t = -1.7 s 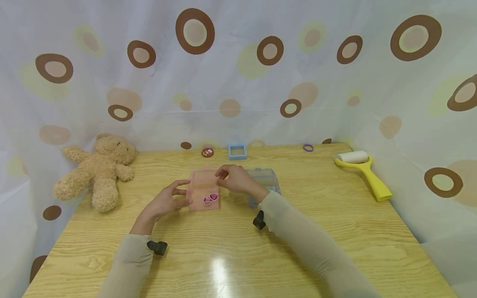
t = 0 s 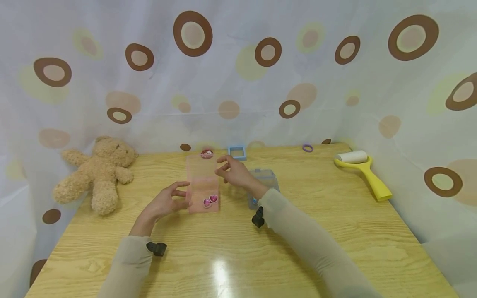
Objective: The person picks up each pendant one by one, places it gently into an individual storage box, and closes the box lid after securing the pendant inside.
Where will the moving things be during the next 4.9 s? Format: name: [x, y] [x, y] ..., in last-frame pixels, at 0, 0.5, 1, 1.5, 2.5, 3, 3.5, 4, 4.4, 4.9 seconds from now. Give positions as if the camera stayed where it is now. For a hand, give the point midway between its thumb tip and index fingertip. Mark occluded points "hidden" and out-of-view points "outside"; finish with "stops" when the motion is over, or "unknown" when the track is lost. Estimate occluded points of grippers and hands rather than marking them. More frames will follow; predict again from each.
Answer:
left hand: [198, 190] [198, 190] [198, 191] [197, 190] [194, 191] [194, 190] [194, 190] [192, 186] [197, 182] [211, 180]
right hand: [222, 165] [222, 162] [223, 167] [220, 174] [220, 189] [220, 192] [220, 192] [227, 183] [238, 176] [253, 169]

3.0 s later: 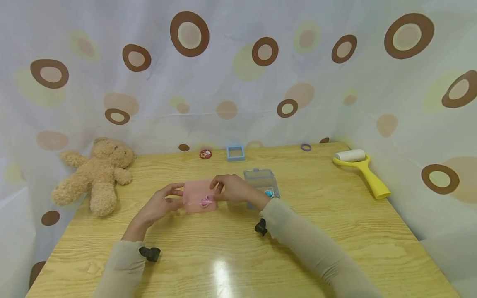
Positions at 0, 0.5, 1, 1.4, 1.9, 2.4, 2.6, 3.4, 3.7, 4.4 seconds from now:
left hand: [192, 190] [193, 191] [190, 186] [195, 182] [210, 180] [228, 182] [234, 185] [250, 189] [253, 191] [255, 191]
right hand: [218, 192] [218, 192] [226, 183] [237, 176] [251, 169] [260, 167] [264, 166] [274, 167] stops

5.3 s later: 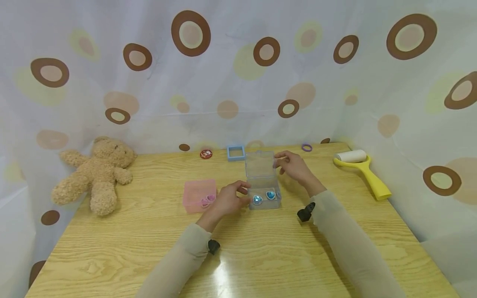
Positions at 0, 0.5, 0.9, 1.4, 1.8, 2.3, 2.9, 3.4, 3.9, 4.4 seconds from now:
right hand: [279, 158] [282, 158] [282, 159] [283, 162] [282, 168] [280, 176] [281, 180] [280, 184] stops

